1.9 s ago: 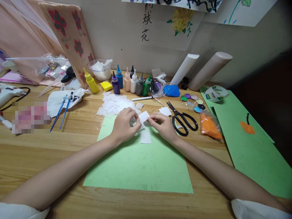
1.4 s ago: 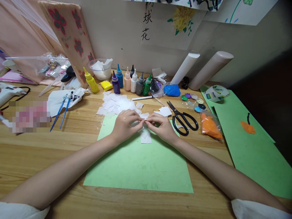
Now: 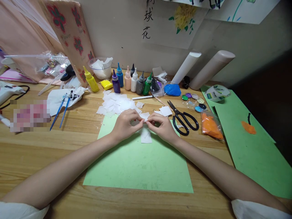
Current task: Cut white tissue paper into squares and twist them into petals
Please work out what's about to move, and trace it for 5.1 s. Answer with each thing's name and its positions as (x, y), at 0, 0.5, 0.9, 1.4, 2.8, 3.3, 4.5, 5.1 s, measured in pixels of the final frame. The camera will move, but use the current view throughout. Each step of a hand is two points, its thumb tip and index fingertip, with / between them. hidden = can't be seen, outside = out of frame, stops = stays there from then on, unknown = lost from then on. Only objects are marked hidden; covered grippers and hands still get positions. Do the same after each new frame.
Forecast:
white tissue square: (145, 122) (145, 122) (145, 123) (145, 123) (144, 126) (144, 128) (144, 128) (145, 124)

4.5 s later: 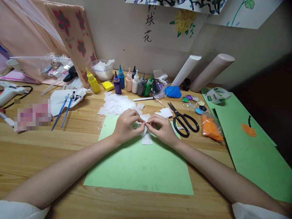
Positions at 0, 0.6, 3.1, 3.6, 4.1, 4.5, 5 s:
green sheet with orange clay: (255, 148) (255, 148) (255, 148) (264, 148) (203, 121) (199, 126) (195, 126)
left hand: (144, 123)/(144, 123) (144, 121)/(144, 121) (180, 140)/(180, 138) (256, 157)/(252, 156) (190, 136)/(182, 137) (184, 135)/(178, 130) (184, 136)/(175, 133)
right hand: (147, 124)/(146, 127) (148, 124)/(147, 126) outside (290, 158)/(280, 160) (233, 124)/(239, 123) (223, 120)/(237, 120) (241, 126)/(241, 127)

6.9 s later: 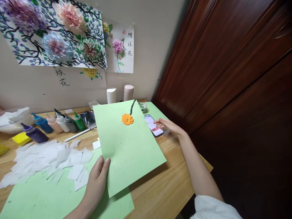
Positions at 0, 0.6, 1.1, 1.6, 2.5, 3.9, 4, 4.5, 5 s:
green sheet with orange clay: (128, 144) (121, 140) (122, 139) (133, 143) (165, 137) stops
left hand: (112, 159)/(111, 163) (107, 157)/(106, 163) (108, 158)/(108, 160) (113, 160)/(114, 165) (88, 174)/(91, 171) (56, 166)/(62, 169) (64, 170)/(65, 173) (57, 166)/(55, 176) (64, 171)/(62, 180)
right hand: (157, 118)/(154, 125) (150, 126)/(155, 122) (149, 127)/(155, 122) unknown

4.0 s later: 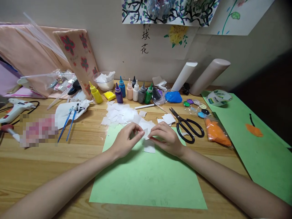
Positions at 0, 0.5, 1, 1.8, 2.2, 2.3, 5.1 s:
left hand: (143, 131)/(141, 133) (137, 125)/(134, 132) (144, 132)/(140, 138) (143, 136)/(142, 138) (144, 136)/(143, 139) (144, 137)/(143, 139) (130, 125)/(132, 120)
right hand: (150, 137)/(149, 138) (151, 139)/(148, 141) (149, 135)/(150, 138) (148, 136)/(144, 143) stops

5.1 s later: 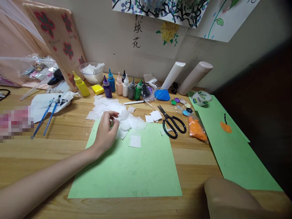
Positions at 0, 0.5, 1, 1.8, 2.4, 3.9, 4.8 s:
white tissue square: (122, 133) (126, 133) (127, 131) (131, 129) (130, 133) (130, 135) (131, 137)
left hand: (117, 120)/(119, 116) (123, 133)/(125, 133) (123, 134)/(123, 137) (128, 131)/(130, 128) (127, 131)/(127, 132) (128, 132)/(128, 135) (129, 133)/(128, 135)

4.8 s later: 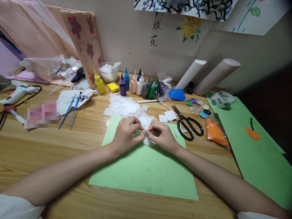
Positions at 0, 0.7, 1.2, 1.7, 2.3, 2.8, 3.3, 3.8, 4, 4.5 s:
white tissue square: (146, 134) (145, 124) (145, 124) hidden hidden hidden hidden hidden hidden hidden
white tissue square: (149, 142) (149, 142) (149, 142) (149, 142) (147, 135) (146, 124) (145, 124) (146, 125) stops
left hand: (143, 130)/(143, 132) (142, 129)/(140, 130) (141, 125)/(140, 126) (129, 112)/(129, 113) (133, 121)/(137, 117) (144, 126)/(142, 126) (139, 120)/(139, 117) (144, 126)/(144, 126) stops
right hand: (147, 132)/(150, 136) (147, 131)/(151, 135) (149, 129)/(151, 133) (155, 118)/(152, 113) (151, 137)/(149, 136) (148, 129)/(151, 128) (149, 125)/(148, 130) (148, 127)/(146, 133) (147, 128)/(142, 130) (147, 129)/(143, 130)

